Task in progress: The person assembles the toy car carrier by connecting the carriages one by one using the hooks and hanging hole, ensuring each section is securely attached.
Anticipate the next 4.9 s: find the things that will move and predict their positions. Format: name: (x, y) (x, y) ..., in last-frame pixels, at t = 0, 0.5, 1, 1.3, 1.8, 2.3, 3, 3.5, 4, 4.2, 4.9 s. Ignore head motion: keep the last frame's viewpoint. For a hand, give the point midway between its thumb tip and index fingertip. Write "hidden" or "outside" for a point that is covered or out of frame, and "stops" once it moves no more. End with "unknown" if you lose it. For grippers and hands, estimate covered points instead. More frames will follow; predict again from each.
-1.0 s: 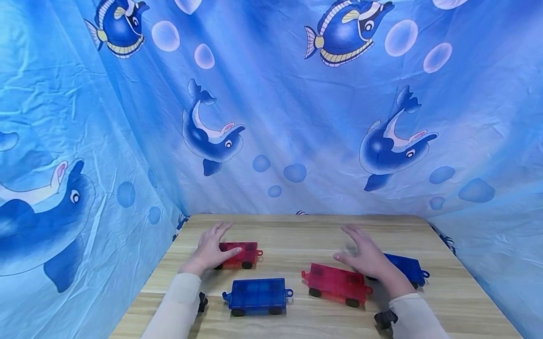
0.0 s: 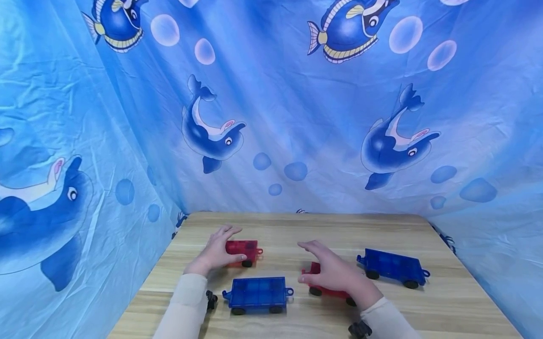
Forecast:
blue toy carriage: (258, 294) (258, 294) (258, 294) (259, 293) (261, 293) (267, 286) (275, 275) (279, 268) (282, 262) stops
red toy carriage: (336, 284) (336, 284) (336, 284) (336, 284) (336, 284) (343, 281) (350, 279) (353, 278) stops
left hand: (237, 244) (241, 246) (243, 252) (241, 254) (239, 256) (236, 254) (232, 251) (231, 250) (234, 251) stops
right hand: (292, 263) (273, 280) (268, 291) (271, 293) (273, 294) (278, 288) (284, 278) (288, 272) (291, 267) stops

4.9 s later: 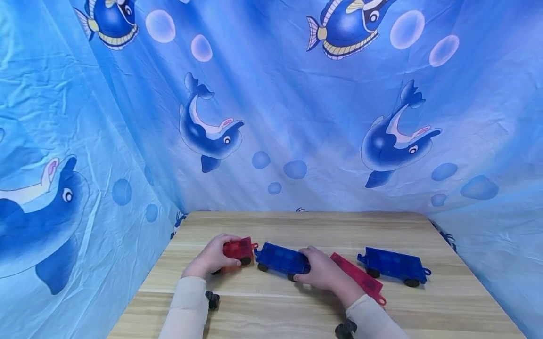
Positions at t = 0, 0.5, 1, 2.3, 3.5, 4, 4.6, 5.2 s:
red toy carriage: (230, 251) (230, 253) (229, 256) (217, 259) (207, 262) stops
blue toy carriage: (283, 260) (283, 261) (284, 261) (272, 261) (262, 261) stops
red toy carriage: (356, 277) (356, 277) (356, 277) (350, 280) (348, 279) (346, 278) (339, 274) (335, 269)
left hand: (236, 253) (236, 255) (234, 260) (221, 264) (211, 265) (211, 265) (223, 247) (249, 244)
right hand: (292, 267) (292, 265) (294, 265) (321, 262) (335, 278) (334, 278) (328, 274) (324, 269)

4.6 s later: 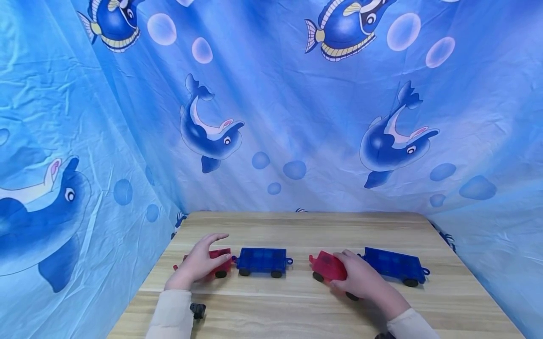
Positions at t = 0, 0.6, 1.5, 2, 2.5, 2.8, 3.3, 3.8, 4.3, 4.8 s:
red toy carriage: (339, 273) (334, 269) (332, 264) (333, 264) (332, 264) (332, 264) (330, 265) (327, 267) (322, 268) (319, 269)
left hand: (223, 247) (249, 243) (273, 249) (276, 259) (275, 264) stops
right hand: (327, 274) (323, 269) (321, 265) (321, 265) (321, 266) (322, 265) (319, 267) (315, 269) (310, 269) (306, 271)

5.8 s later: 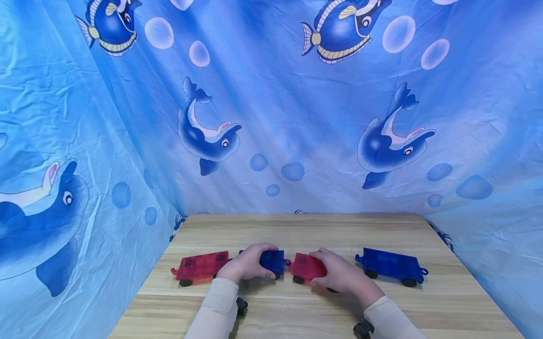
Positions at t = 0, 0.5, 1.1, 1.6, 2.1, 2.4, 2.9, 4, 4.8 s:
red toy carriage: (203, 266) (203, 266) (203, 266) (200, 268) (195, 270) (191, 271) (183, 271) (176, 271) (176, 271)
blue toy carriage: (260, 263) (260, 263) (260, 264) (259, 265) (254, 267) (249, 268) (241, 269) (233, 270) (233, 270)
red toy carriage: (316, 270) (316, 271) (316, 271) (316, 271) (312, 270) (307, 270) (299, 270) (291, 270) (292, 270)
left hand: (272, 266) (272, 267) (271, 267) (271, 269) (265, 270) (261, 270) (252, 272) (245, 272) (245, 272)
right hand: (305, 272) (305, 272) (304, 272) (304, 273) (316, 271) (328, 268) (357, 258) (381, 267) (378, 268)

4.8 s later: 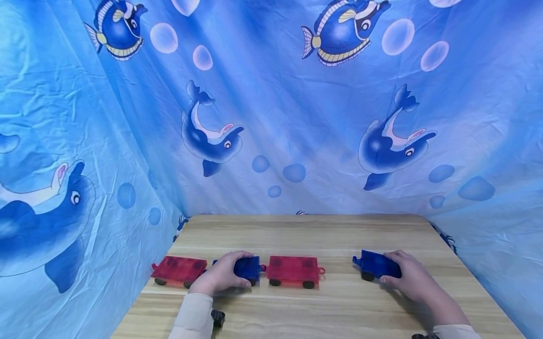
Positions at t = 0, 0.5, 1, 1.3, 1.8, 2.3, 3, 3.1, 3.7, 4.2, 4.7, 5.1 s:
blue toy carriage: (388, 268) (387, 269) (380, 270) (376, 270) (370, 272) (368, 272) (365, 273) (364, 273) (361, 275) stops
left hand: (247, 272) (247, 272) (255, 263) (266, 262) (278, 263) (284, 266) (294, 273) (294, 273) (296, 272) stops
right hand: (379, 269) (378, 269) (370, 271) (366, 271) (360, 273) (358, 273) (356, 273) (355, 274) (351, 275) stops

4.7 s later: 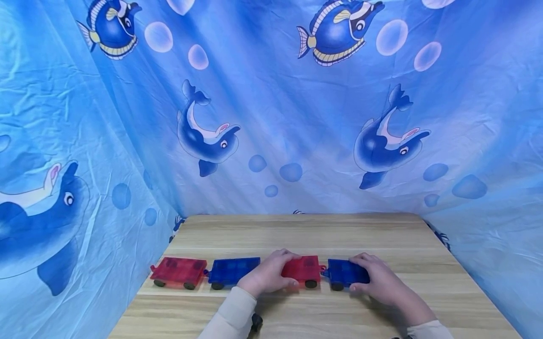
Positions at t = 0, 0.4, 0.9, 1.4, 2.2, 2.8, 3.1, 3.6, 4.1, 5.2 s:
red toy carriage: (179, 272) (179, 271) (179, 271) (179, 271) (179, 271) (179, 271) (180, 272) (185, 272) (197, 272) (219, 274)
blue toy carriage: (234, 272) (234, 272) (234, 272) (234, 272) (234, 272) (234, 272) (235, 273) (241, 273) (254, 272) (280, 274)
red toy carriage: (294, 270) (293, 269) (294, 271) (295, 272) (293, 274) (294, 273) (296, 273) (302, 274) (315, 273) (342, 274)
blue toy carriage: (355, 274) (355, 275) (355, 276) (355, 276) (355, 275) (356, 275) (357, 275) (363, 274) (376, 275) (406, 277)
left hand: (297, 273) (296, 273) (297, 275) (297, 276) (295, 278) (296, 278) (296, 277) (285, 274) (263, 273) (275, 277)
right hand: (345, 275) (345, 276) (345, 277) (345, 277) (346, 276) (346, 276) (348, 276) (354, 277) (368, 277) (398, 279)

